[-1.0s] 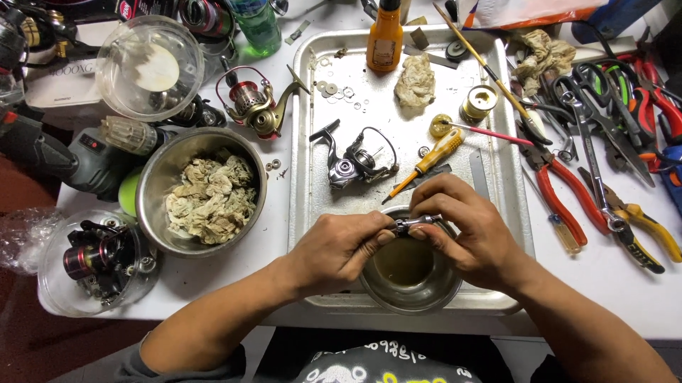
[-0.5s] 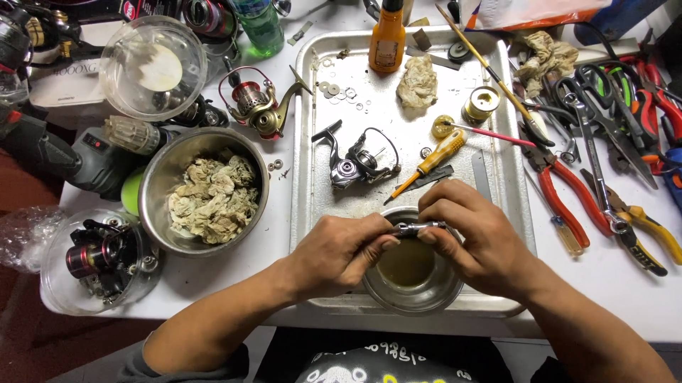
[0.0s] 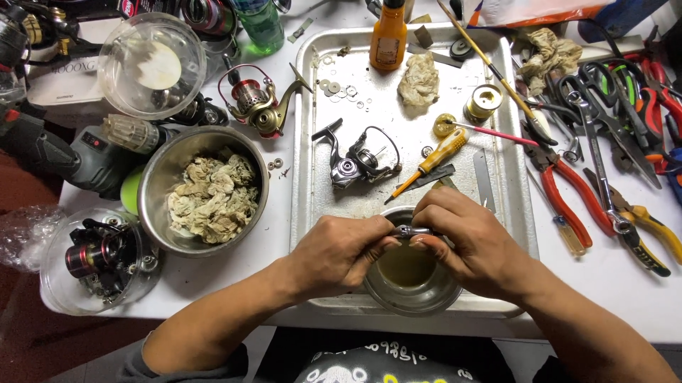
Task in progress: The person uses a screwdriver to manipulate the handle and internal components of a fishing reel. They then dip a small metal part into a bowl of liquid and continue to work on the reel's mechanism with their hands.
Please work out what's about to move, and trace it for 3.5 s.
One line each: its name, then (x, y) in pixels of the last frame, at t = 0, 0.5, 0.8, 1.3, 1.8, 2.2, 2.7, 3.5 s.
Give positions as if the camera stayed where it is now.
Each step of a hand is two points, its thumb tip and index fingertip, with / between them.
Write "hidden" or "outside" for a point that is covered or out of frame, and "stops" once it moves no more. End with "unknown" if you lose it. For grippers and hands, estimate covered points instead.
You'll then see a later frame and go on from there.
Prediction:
left hand: (392, 238)/(394, 246) (387, 243)/(387, 252) (395, 242)/(394, 246) (393, 241)/(388, 245) (397, 247)/(396, 254) stops
right hand: (419, 236)/(413, 230) (419, 238)/(422, 240) (406, 249)/(411, 245) (415, 242)/(420, 241) (425, 232)/(421, 235) (424, 232)/(424, 239) stops

